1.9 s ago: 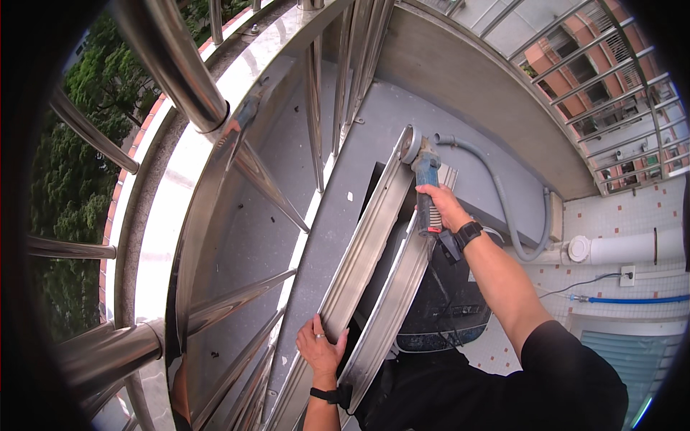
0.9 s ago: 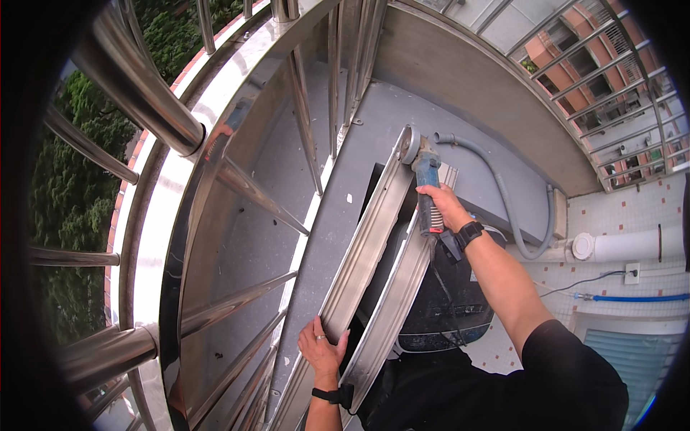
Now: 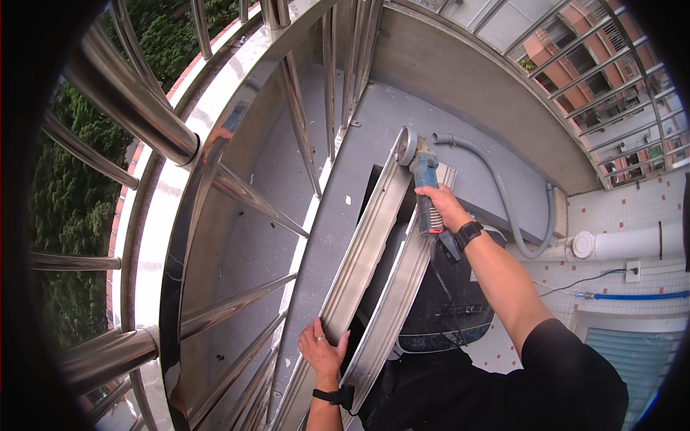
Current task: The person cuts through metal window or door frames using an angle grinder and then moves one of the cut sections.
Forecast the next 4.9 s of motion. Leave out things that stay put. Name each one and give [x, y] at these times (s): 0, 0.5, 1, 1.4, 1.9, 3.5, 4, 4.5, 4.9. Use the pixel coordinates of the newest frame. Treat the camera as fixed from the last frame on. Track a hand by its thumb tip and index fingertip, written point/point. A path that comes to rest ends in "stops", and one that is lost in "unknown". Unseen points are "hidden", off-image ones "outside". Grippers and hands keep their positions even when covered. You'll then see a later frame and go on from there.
blue angle grinder: [426, 177] [426, 176] [434, 177] [430, 177] [431, 177] [433, 176] [434, 175] [440, 176] [483, 191]
right hand: [417, 188]/[422, 192] [418, 188]/[423, 190] [426, 190]/[430, 189] [422, 191]/[425, 190] [423, 190]/[427, 190] [425, 188]/[428, 189] [426, 188]/[430, 188] [433, 190]/[435, 189] [478, 206]/[476, 205]

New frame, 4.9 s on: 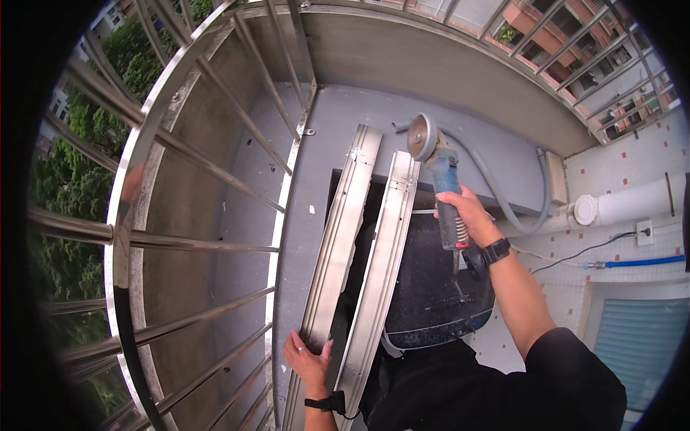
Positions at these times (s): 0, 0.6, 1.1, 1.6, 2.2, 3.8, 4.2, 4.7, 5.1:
blue angle grinder: [444, 176] [496, 215] [496, 213] [478, 202] [448, 206] [376, 224] [373, 218] [366, 214] [360, 213]
long aluminium frame section: [374, 293] [374, 293] [374, 293] [374, 293] [369, 304] [344, 286] stops
left hand: [328, 343]/[296, 330] [314, 347]/[287, 332] [313, 346]/[285, 332] [321, 345]/[291, 334] [365, 360]/[335, 349] [359, 275]/[346, 232] [358, 266]/[347, 224] [359, 259]/[344, 219] [355, 261]/[337, 224]
right hand: [439, 194]/[441, 192] [494, 232]/[490, 228] [493, 229]/[489, 225] [477, 219]/[473, 217] [443, 226]/[445, 218] [361, 235]/[365, 229] [364, 225]/[371, 225] [360, 222]/[368, 222] [354, 223]/[363, 224]

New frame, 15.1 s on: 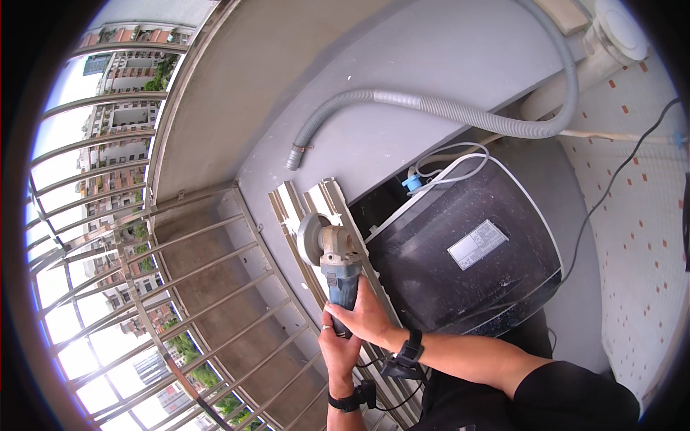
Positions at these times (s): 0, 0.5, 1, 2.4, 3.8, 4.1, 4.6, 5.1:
blue angle grinder: [342, 279] [355, 276] [355, 270] [345, 262] [343, 262] [343, 279] [384, 297] [425, 291]
left hand: [364, 322]/[331, 303] [371, 323]/[340, 308] [397, 314]/[363, 290] [390, 305]/[361, 280] [388, 306]/[360, 280] [394, 321]/[363, 295] [421, 340]/[386, 311] [452, 342]/[410, 313]
right hand: [329, 306]/[352, 277] [336, 304]/[356, 277] [368, 272]/[371, 267] [369, 259]/[374, 257] [367, 259]/[372, 256] [364, 277]/[371, 270] [409, 270]/[398, 276] [442, 266]/[425, 272]

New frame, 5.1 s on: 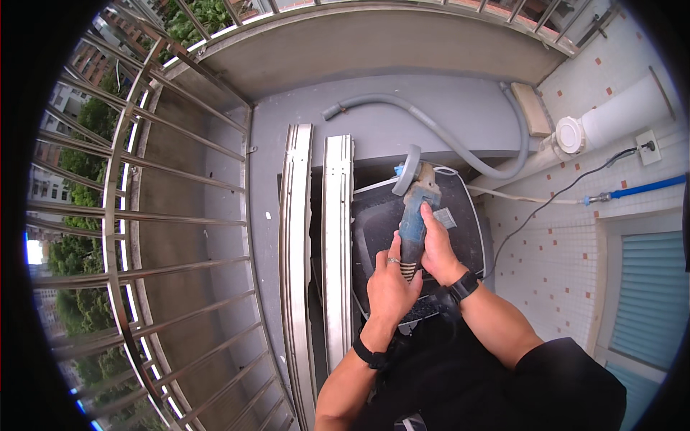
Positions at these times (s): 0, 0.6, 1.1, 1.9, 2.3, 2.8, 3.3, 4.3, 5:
blue angle grinder: [415, 215] [472, 207] [489, 213] [493, 136] [488, 119] [478, 123] [478, 120] hidden hidden
long aluminium frame section: [339, 286] [339, 286] [339, 286] [339, 286] [339, 286] [339, 286] [339, 286] [339, 286] [347, 426]
left hand: [417, 275]/[395, 234] [463, 269]/[452, 234] [497, 271]/[468, 245] [433, 307]/[401, 295] [434, 390]/[414, 397] [433, 388]/[414, 395] [427, 388]/[409, 395] outside [432, 427]/[435, 429]
right hand: [430, 203]/[409, 213] [461, 211]/[455, 210] [481, 223]/[475, 218] [492, 160]/[498, 152] [487, 140]/[490, 133] [477, 145]/[481, 136] [491, 137]/[500, 122] [377, 360]/[357, 354] [357, 384]/[332, 390]

